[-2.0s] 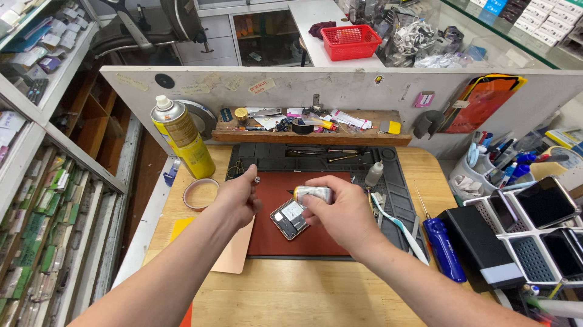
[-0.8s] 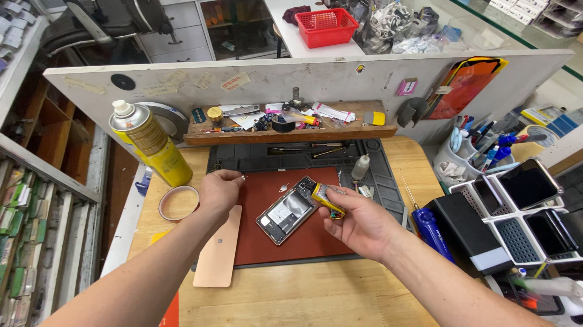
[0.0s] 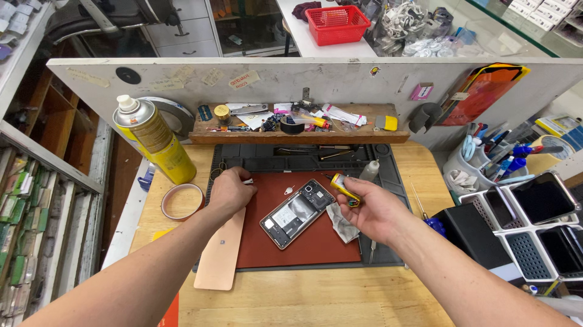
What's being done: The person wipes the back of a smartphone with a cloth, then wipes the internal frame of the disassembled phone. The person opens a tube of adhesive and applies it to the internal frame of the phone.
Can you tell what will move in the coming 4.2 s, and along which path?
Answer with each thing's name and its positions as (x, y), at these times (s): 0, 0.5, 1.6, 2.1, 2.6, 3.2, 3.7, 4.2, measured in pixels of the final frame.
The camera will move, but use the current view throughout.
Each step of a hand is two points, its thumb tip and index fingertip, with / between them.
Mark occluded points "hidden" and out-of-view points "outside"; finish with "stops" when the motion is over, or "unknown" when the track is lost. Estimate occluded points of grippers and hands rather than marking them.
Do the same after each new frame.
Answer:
yellow and white adhesive tube: (346, 188) (342, 200) (331, 180) (332, 180) (334, 181) (338, 185) (339, 188) (344, 191)
left hand: (254, 188)/(248, 177) (277, 193)/(267, 178) (293, 251)/(273, 217) stops
right hand: (348, 179)/(342, 181) (346, 191)/(337, 191) (324, 181)/(326, 176) (324, 181)/(327, 177) (326, 182)/(327, 179) (329, 187)/(331, 184) (331, 189)/(333, 185) (336, 191)/(336, 187)

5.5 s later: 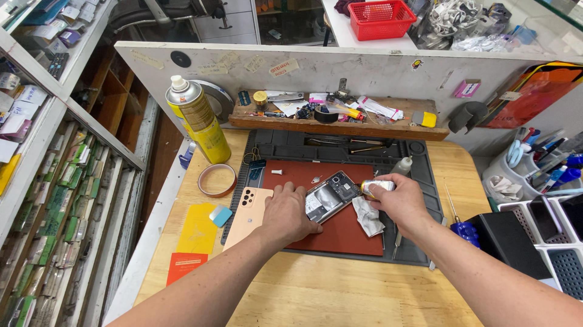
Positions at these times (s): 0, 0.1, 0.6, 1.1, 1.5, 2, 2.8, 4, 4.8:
yellow and white adhesive tube: (377, 186) (378, 187) (380, 191) (383, 193) (385, 196) (380, 202) (409, 197) (377, 181) (367, 170)
disassembled phone with exposed internal frame: (327, 198) (327, 198) (327, 198) (327, 198) (327, 198) (327, 202) (328, 210) (339, 198) (329, 193)
crumpled white wiping cloth: (367, 216) (367, 216) (367, 216) (367, 216) (367, 216) (367, 219) (380, 196) hidden hidden
left hand: (321, 234)/(302, 202) (321, 234)/(302, 202) (321, 236)/(302, 202) (320, 236)/(303, 202) (321, 236)/(303, 203) (326, 224)/(303, 196) (341, 203)/(324, 204) (330, 190)/(329, 190) (297, 178)/(301, 177)
right hand: (370, 186)/(370, 183) (370, 187)/(371, 183) (372, 190)/(373, 187) (374, 192)/(375, 189) (376, 195)/(377, 192) (385, 195)/(376, 191) (415, 190)/(405, 186) (380, 174)/(377, 171) (370, 162)/(365, 161)

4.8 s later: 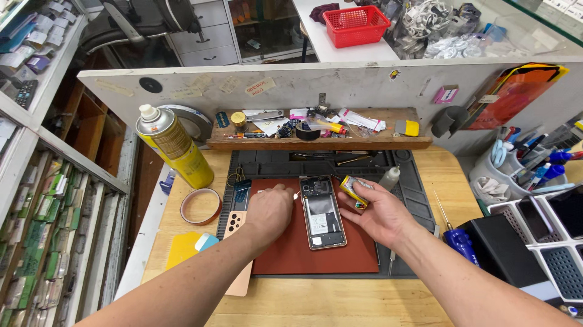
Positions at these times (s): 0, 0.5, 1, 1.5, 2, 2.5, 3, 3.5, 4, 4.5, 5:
yellow and white adhesive tube: (355, 190) (351, 192) (354, 190) (351, 178) (340, 176) (340, 178) (341, 181) (342, 182) (343, 186) (345, 192) (344, 201)
left hand: (283, 202)/(288, 200) (288, 198)/(285, 194) (291, 195)/(288, 192) (293, 198)/(284, 193) (311, 260)/(292, 195) (311, 261)/(293, 199) (309, 262)/(293, 200) (309, 262)/(293, 200) (309, 264)/(292, 201) stops
right hand: (358, 182)/(353, 180) (352, 185)/(349, 182) (353, 185)/(351, 181) (344, 179)/(347, 174) (332, 178)/(336, 173) (334, 180)/(337, 175) (334, 182)/(338, 177) (334, 183)/(338, 178) (336, 187)/(340, 183) (336, 192)/(342, 188) (335, 201)/(340, 197)

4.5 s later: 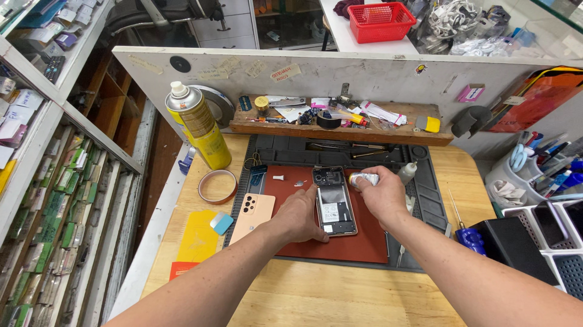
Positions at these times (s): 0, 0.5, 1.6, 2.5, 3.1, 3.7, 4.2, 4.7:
yellow and white adhesive tube: (364, 180) (363, 188) (368, 202) (374, 216) (377, 225) (381, 238) (384, 246) (398, 225)
left hand: (325, 245)/(311, 185) (322, 246)/(311, 185) (324, 249)/(312, 187) (326, 251)/(312, 188) (325, 250)/(313, 187) (326, 251)/(313, 187) (328, 250)/(313, 188) (318, 216)/(344, 180)
right hand: (356, 179)/(361, 176) (354, 187)/(359, 184) (360, 200)/(364, 197) (366, 215)/(369, 212) (369, 224)/(372, 221) (373, 238)/(379, 231) (377, 248)/(380, 242) (403, 219)/(395, 216)

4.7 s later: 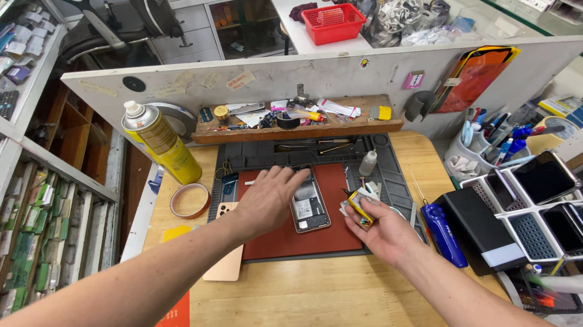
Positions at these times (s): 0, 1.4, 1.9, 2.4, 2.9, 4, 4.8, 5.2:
yellow and white adhesive tube: (362, 206) (386, 210) (382, 202) (327, 171) (322, 168) (326, 175) (331, 179) (333, 181)
left hand: (286, 208)/(305, 171) (292, 197)/(345, 192) (298, 207)/(325, 162) (305, 224)/(281, 177) (309, 219)/(285, 190) stops
right hand: (365, 199)/(358, 198) (394, 203)/(381, 202) (388, 194)/(377, 194) (319, 171)/(320, 167) (316, 170)/(316, 167) (319, 175)/(319, 173) (323, 178)/(324, 178) (326, 181)/(326, 179)

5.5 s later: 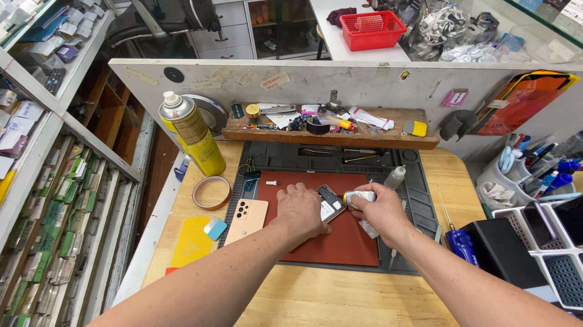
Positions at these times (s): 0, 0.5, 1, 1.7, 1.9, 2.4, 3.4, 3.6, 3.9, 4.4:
yellow and white adhesive tube: (360, 197) (364, 202) (367, 207) (374, 213) (377, 221) (357, 210) (358, 191) (353, 190) (342, 185) (339, 186)
disassembled phone with exposed internal frame: (324, 206) (324, 206) (324, 206) (324, 206) (312, 222) (307, 223) (327, 223) stops
left hand: (330, 236)/(310, 204) (330, 236)/(309, 203) (330, 238)/(310, 207) (331, 240)/(310, 206) (330, 230)/(309, 205) (309, 201)/(304, 204) (317, 205)/(314, 211) (315, 213)/(301, 209) (301, 246)/(313, 199) (299, 252)/(312, 198)
right hand: (351, 197)/(352, 195) (356, 201)/(356, 198) (359, 205)/(359, 202) (365, 212)/(366, 207) (377, 215)/(371, 211) (362, 202)/(357, 199) (355, 187)/(355, 184) (348, 188)/(348, 183) (334, 186)/(336, 182) (331, 186)/(332, 183)

